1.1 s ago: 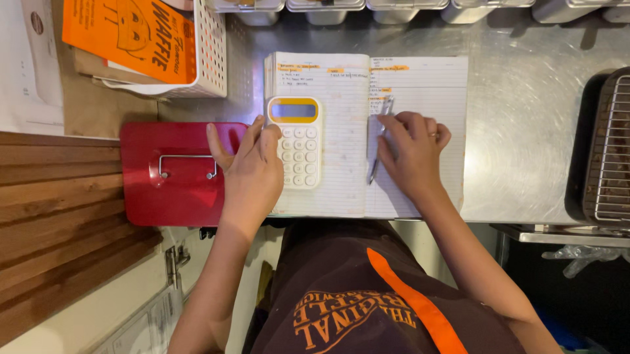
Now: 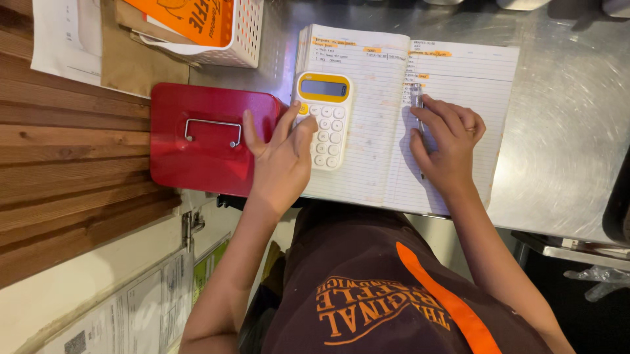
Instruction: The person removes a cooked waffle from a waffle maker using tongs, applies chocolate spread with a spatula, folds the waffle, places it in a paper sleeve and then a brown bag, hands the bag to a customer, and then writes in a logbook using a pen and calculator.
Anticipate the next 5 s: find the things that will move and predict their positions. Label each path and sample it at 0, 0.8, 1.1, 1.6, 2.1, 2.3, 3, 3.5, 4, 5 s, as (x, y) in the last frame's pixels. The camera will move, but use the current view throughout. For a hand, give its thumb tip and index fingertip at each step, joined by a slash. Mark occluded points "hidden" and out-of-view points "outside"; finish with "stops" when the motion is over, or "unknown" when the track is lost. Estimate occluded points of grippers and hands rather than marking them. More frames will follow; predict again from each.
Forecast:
silver-grey pen: (419, 131) (424, 136) (423, 136) (423, 136) (424, 138) (426, 138) stops
left hand: (303, 139)/(309, 127) (324, 175)/(334, 158) (323, 177)/(334, 154) (297, 145)/(301, 137) (321, 175)/(329, 158) (328, 174)/(337, 157) (310, 172)/(319, 149) (296, 175)/(302, 158) (324, 177)/(334, 156) (300, 154)/(302, 145)
right hand: (415, 133)/(415, 113) (420, 135)/(418, 120) (420, 133)/(417, 119) (420, 133)/(417, 119) (421, 134)/(418, 120) stops

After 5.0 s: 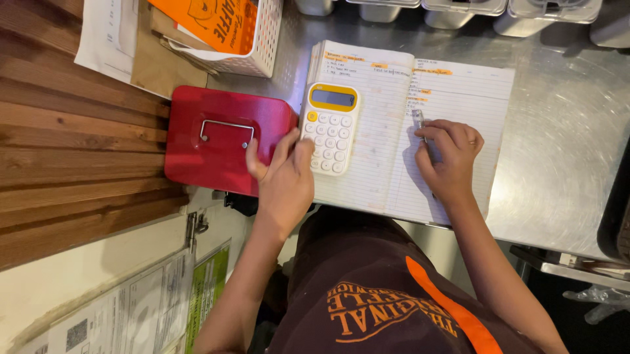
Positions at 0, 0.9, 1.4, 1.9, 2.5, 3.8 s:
left hand: (306, 158)/(308, 150) (307, 173)/(314, 159) (333, 175)/(343, 161) (312, 158)/(319, 146) (311, 169)/(316, 159) (315, 156)/(322, 145)

